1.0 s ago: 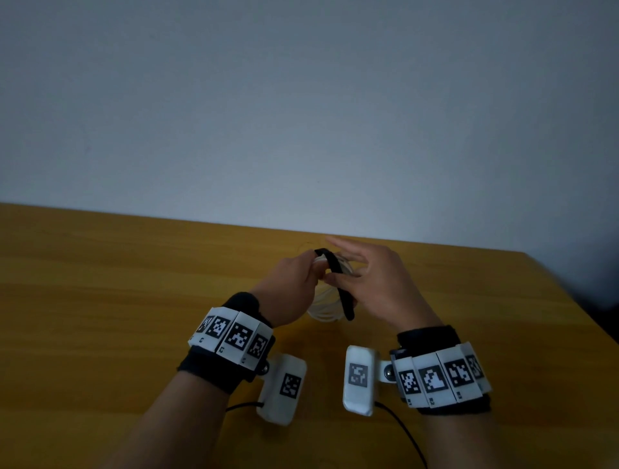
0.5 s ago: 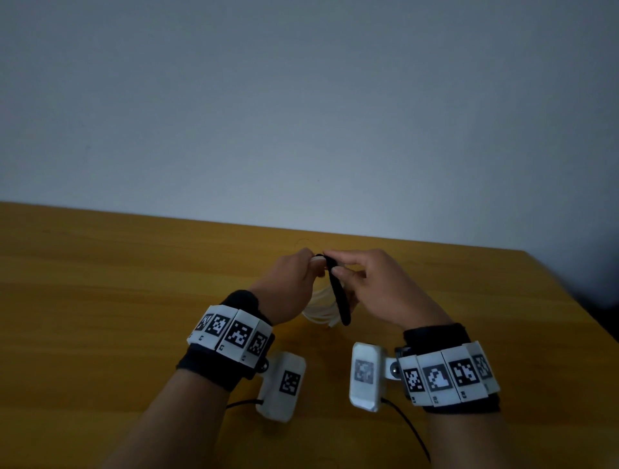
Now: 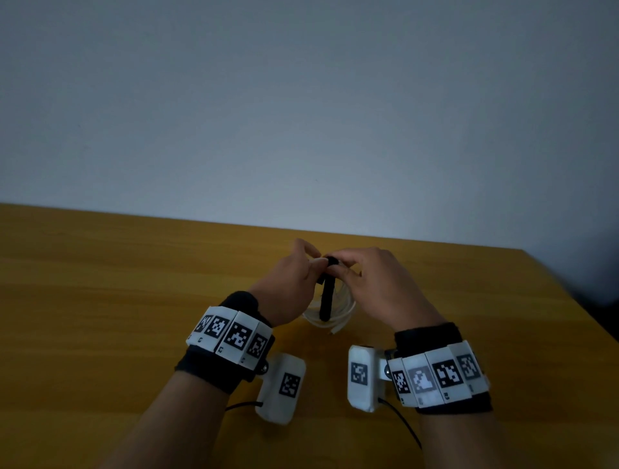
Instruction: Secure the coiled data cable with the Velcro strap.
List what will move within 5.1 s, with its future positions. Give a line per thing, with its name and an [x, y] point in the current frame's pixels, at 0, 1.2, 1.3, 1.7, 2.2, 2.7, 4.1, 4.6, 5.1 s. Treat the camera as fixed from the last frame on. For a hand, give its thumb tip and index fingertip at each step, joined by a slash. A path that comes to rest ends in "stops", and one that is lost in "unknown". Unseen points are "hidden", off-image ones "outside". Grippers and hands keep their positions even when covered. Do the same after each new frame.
coiled white data cable: [328, 296] [327, 297] [327, 299] [327, 296] [324, 302] [324, 307] [324, 290] [322, 272] [337, 291]
black Velcro strap: [329, 282] [333, 273] [334, 274] [332, 268] [332, 276] [338, 274] [330, 260] [322, 245] [342, 275]
left hand: [326, 256]/[321, 260] [328, 255]/[320, 273] [328, 256]/[321, 274] [327, 256]/[320, 273] [329, 261]/[328, 281] [334, 270]/[333, 285] [328, 251]/[319, 270] [316, 234]/[313, 248] [301, 234]/[299, 235]
right hand: [326, 262]/[317, 260] [328, 275]/[333, 267] [328, 275]/[331, 267] [324, 277]/[333, 276] [345, 267]/[336, 259] [340, 260]/[345, 240] [328, 260]/[327, 252] [336, 266]/[335, 252] [351, 278]/[356, 278]

